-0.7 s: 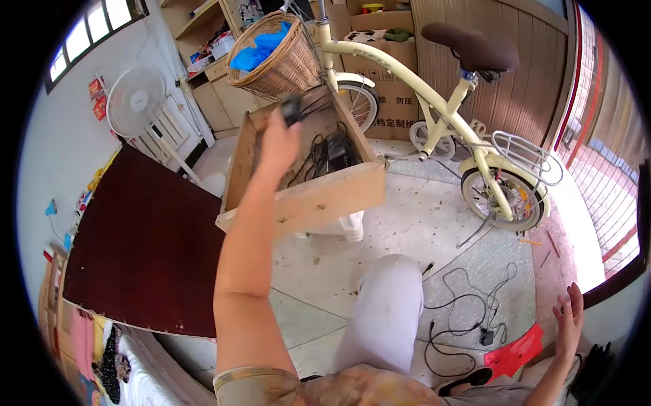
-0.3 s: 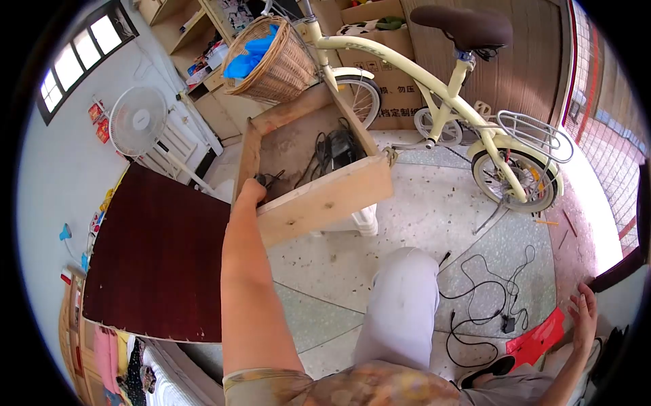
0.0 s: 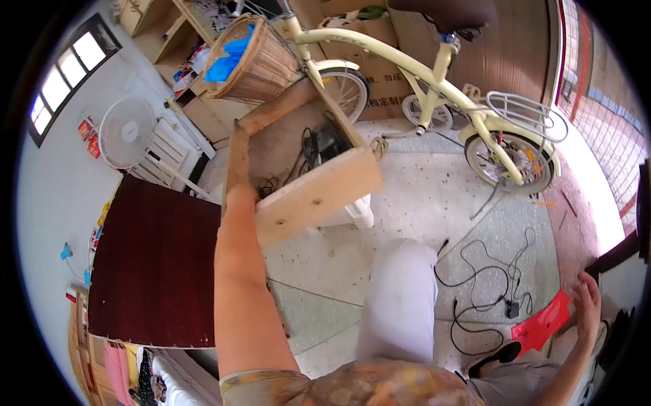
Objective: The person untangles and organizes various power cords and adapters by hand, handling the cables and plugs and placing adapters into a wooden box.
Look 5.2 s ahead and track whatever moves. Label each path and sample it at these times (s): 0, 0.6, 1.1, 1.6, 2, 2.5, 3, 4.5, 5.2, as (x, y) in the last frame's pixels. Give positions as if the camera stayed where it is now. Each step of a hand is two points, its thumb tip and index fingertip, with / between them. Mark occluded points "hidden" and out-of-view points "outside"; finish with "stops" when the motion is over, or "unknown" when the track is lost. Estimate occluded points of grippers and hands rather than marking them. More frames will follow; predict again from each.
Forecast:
black power adapter with white label and long cord: (512, 309) (512, 309) (512, 309) (512, 309) (551, 275) (554, 270) (546, 242) (511, 176) (503, 182)
left hand: (258, 205)/(251, 201) (378, 140)/(382, 129) (520, 258)/(528, 248) (528, 262)/(534, 257) (537, 263)/(545, 258) (552, 273)/(550, 274) (547, 250)/(546, 255) (514, 181)/(525, 182) (508, 180)/(526, 191)
right hand: (584, 285)/(582, 274) (583, 275)/(579, 268) (522, 306)/(527, 304) (507, 314)/(519, 313) (548, 281)/(555, 273) (557, 288)/(563, 253) (554, 274)/(555, 247) (534, 286)/(531, 285) (528, 306)/(528, 303)

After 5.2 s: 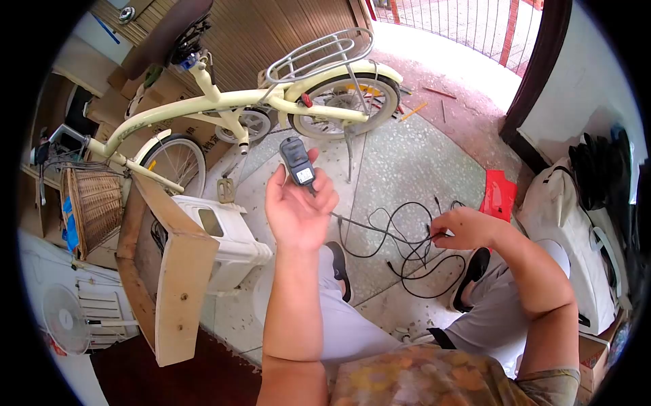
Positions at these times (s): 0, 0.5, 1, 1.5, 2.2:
black power adapter with white label and long cord: (297, 161) (246, 168) (226, 190) (239, 184) (239, 169)
left hand: (283, 166)/(317, 154) (235, 176)/(256, 155) (198, 194)/(215, 175) (209, 189)/(225, 170) (234, 183)/(253, 161)
right hand: (438, 244)/(439, 237) (462, 223)/(462, 220) (512, 176)/(511, 173) (510, 184)/(510, 180) (435, 231)/(434, 228)

